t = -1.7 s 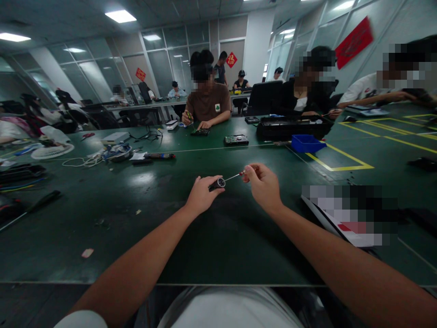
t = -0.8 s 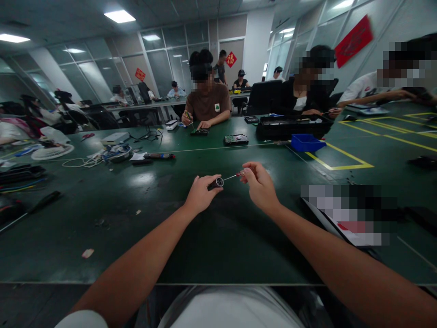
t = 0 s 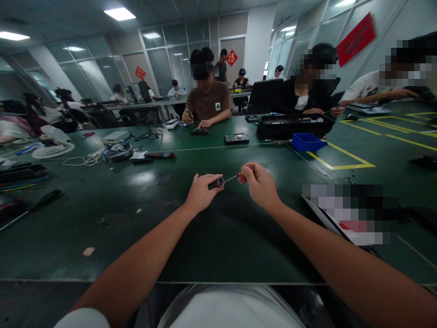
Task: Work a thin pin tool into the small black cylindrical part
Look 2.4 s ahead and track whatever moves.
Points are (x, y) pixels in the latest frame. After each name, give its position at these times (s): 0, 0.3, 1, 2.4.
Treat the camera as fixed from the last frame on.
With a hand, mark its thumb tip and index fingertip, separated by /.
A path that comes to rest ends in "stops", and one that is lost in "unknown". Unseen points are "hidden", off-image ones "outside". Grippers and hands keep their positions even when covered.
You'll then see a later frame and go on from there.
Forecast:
small black cylindrical part: (216, 183) (216, 183) (215, 183) (208, 174)
small dark round insert: (221, 182) (220, 182) (220, 181) (223, 192)
left hand: (222, 188)/(223, 177) (220, 188)/(223, 176) (221, 188)/(222, 176) (213, 176)/(212, 168)

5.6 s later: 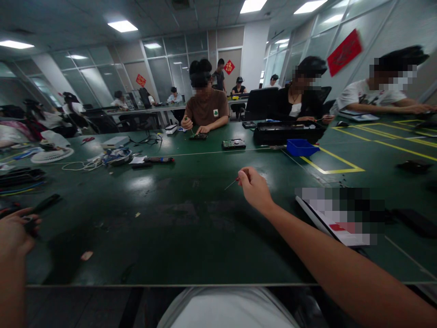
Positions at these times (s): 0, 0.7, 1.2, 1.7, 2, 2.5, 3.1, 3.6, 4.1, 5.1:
small black cylindrical part: hidden hidden (75, 201) (184, 186) (210, 184) (213, 188) stops
thin pin tool with red handle: (235, 181) (234, 181) (234, 182) (233, 190) (234, 187) (232, 180) (230, 180) (230, 183) (231, 184) (234, 180)
right hand: (240, 171)/(238, 176) (239, 171)/(238, 176) (239, 171)/(237, 176) (232, 176)/(237, 184) (238, 173)/(237, 179) (239, 173)/(236, 175) (238, 173)/(236, 173) (236, 177)/(233, 180) (238, 174)/(232, 175) (245, 169)/(242, 176)

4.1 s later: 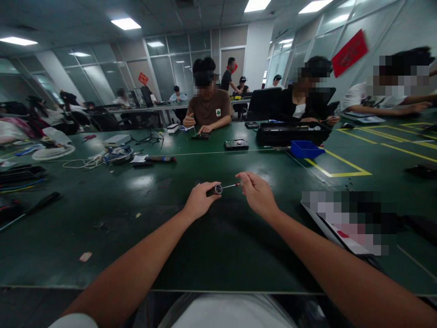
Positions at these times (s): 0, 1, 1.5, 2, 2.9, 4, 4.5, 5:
small dark round insert: hidden (219, 186) (220, 189) (220, 189) (220, 190) (224, 197) (225, 197) (210, 188)
left hand: (219, 195)/(221, 183) (220, 192)/(222, 181) (220, 195)/(223, 183) (220, 196)/(222, 184) (220, 196)/(221, 185) (213, 188)/(214, 178) (226, 198)/(228, 194) (215, 191)/(215, 190)
right hand: (242, 175)/(235, 176) (248, 170)/(245, 178) (244, 173)/(241, 177) (249, 171)/(244, 175) (249, 172)/(244, 176) (253, 171)/(248, 173) (253, 170)/(248, 173) (248, 172)/(244, 176)

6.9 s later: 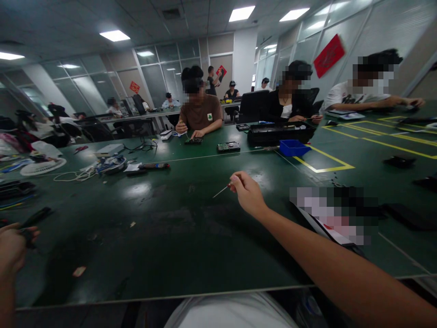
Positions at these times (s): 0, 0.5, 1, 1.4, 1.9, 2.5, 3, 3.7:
small black cylindrical part: hidden hidden (37, 229) (122, 200) (201, 188) (205, 193) (207, 194) (207, 196)
right hand: (233, 176)/(230, 182) (232, 177)/(229, 182) (231, 177)/(228, 183) (227, 180)/(226, 184) (228, 180)/(227, 184) (231, 178)/(228, 180) (226, 182)/(226, 186) (232, 178)/(227, 179)

